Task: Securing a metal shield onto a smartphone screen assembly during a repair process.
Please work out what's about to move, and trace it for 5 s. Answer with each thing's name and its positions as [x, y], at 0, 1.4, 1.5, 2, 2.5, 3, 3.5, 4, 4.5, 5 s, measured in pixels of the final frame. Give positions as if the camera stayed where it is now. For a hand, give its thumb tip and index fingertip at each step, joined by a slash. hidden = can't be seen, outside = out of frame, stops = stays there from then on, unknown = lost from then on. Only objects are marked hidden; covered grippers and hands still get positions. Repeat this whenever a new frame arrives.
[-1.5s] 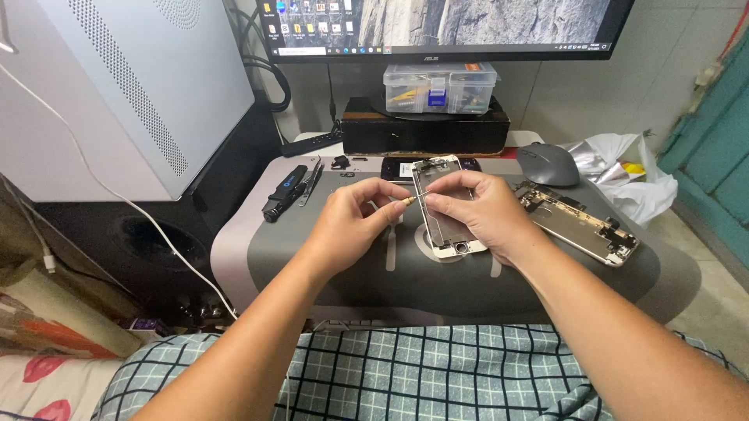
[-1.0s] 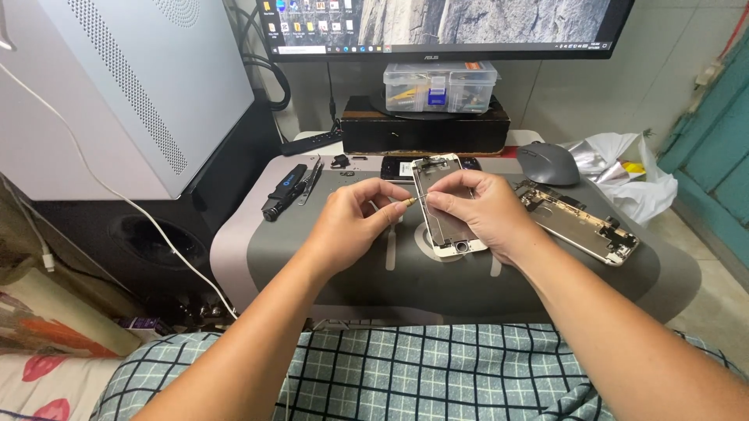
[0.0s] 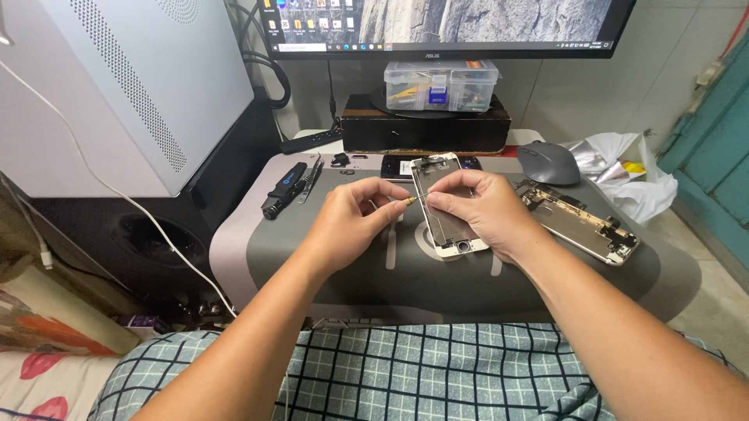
white smartphone screen assembly with metal shield: [448, 205] [461, 188] [460, 187] [461, 186] [461, 187] [452, 189] stops
small gold precision screwdriver: [404, 202] [406, 205] [407, 206] [410, 215] stops
left hand: [402, 204]/[406, 195] [402, 207]/[405, 199] [402, 208]/[406, 200] [405, 216]/[409, 211] [405, 216]/[409, 210] [407, 217]/[410, 214] [408, 212]/[410, 213] [406, 207]/[410, 217] [410, 215]/[413, 212] [411, 220]/[413, 212]
right hand: [431, 200]/[436, 193] [442, 194]/[449, 154] [444, 193]/[451, 152] [444, 191]/[452, 152] [442, 191]/[449, 153] [433, 200]/[438, 164] [433, 214]/[441, 154] stops

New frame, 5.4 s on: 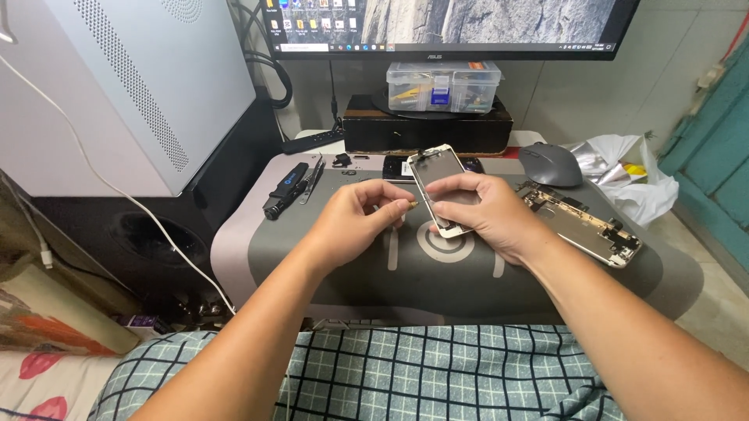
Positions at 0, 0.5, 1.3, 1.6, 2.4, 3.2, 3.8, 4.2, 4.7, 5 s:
right hand: [433, 214]/[430, 192] [430, 206]/[433, 198] [431, 203]/[432, 196] [430, 204]/[431, 196] [432, 204]/[435, 198] [433, 210]/[433, 169] [432, 203]/[434, 197] stops

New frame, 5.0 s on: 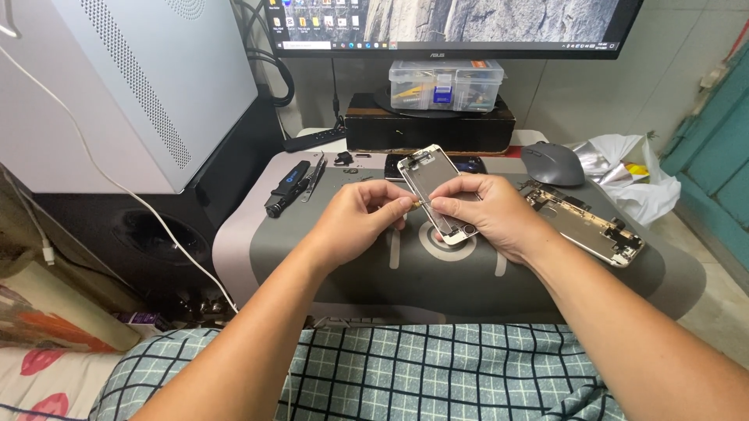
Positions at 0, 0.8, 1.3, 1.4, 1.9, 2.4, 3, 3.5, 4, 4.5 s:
right hand: [437, 201]/[437, 196] [437, 202]/[438, 192] [437, 199]/[440, 193] [437, 200]/[440, 193] [438, 200]/[440, 194] [437, 202]/[440, 196] [437, 202]/[440, 196] [436, 204]/[439, 197] [436, 209]/[436, 192] [443, 203]/[441, 173]

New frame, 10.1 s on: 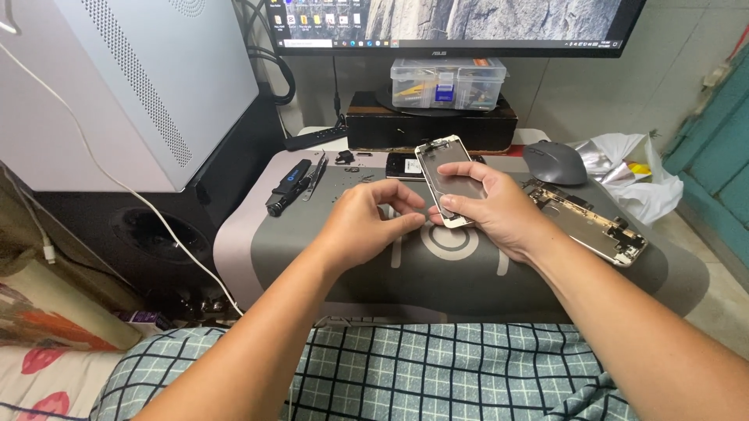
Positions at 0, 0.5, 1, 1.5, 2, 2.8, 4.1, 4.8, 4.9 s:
white smartphone screen assembly with metal shield: [451, 181] [451, 182] [456, 167] [455, 155] [473, 189] [481, 204] stops
right hand: [442, 202]/[443, 171] [443, 205]/[444, 172] [458, 189]/[480, 153] [476, 167]/[489, 148] [482, 157]/[488, 145] [475, 172]/[474, 150] [476, 174]/[471, 155] stops

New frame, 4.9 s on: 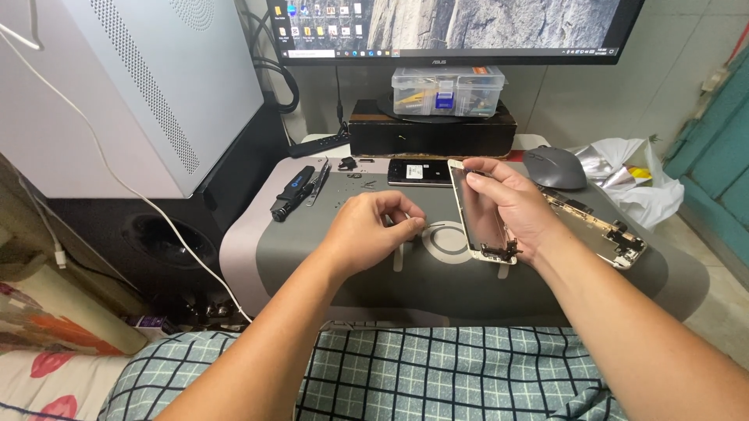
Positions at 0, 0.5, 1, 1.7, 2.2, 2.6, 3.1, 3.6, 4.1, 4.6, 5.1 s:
white smartphone screen assembly with metal shield: [481, 212] [488, 214] [492, 217] [491, 217] [491, 215] [491, 215] [490, 215] [484, 216] [481, 217] [466, 225] [466, 229]
small gold precision screwdriver: [419, 225] [419, 224] [420, 224] [419, 225] [418, 224] [418, 223] [416, 223] [324, 190] [327, 182] [410, 192] [414, 199]
left hand: [415, 222]/[418, 218] [415, 222]/[419, 219] [416, 222]/[419, 218] [415, 222]/[419, 219] [415, 223]/[419, 218] [414, 222]/[417, 219] [412, 221]/[414, 218] [314, 197]/[314, 194] [321, 189]/[321, 186] [412, 198]/[410, 189] [415, 205]/[413, 194]
right hand: [474, 179]/[470, 162] [471, 174]/[472, 147] [480, 162]/[481, 162] [479, 164]/[482, 165] [478, 164]/[481, 166] [479, 163]/[483, 165] [479, 161]/[483, 159] [468, 175]/[471, 161] [465, 175]/[460, 165] [440, 191]/[440, 182] [434, 196]/[436, 188]

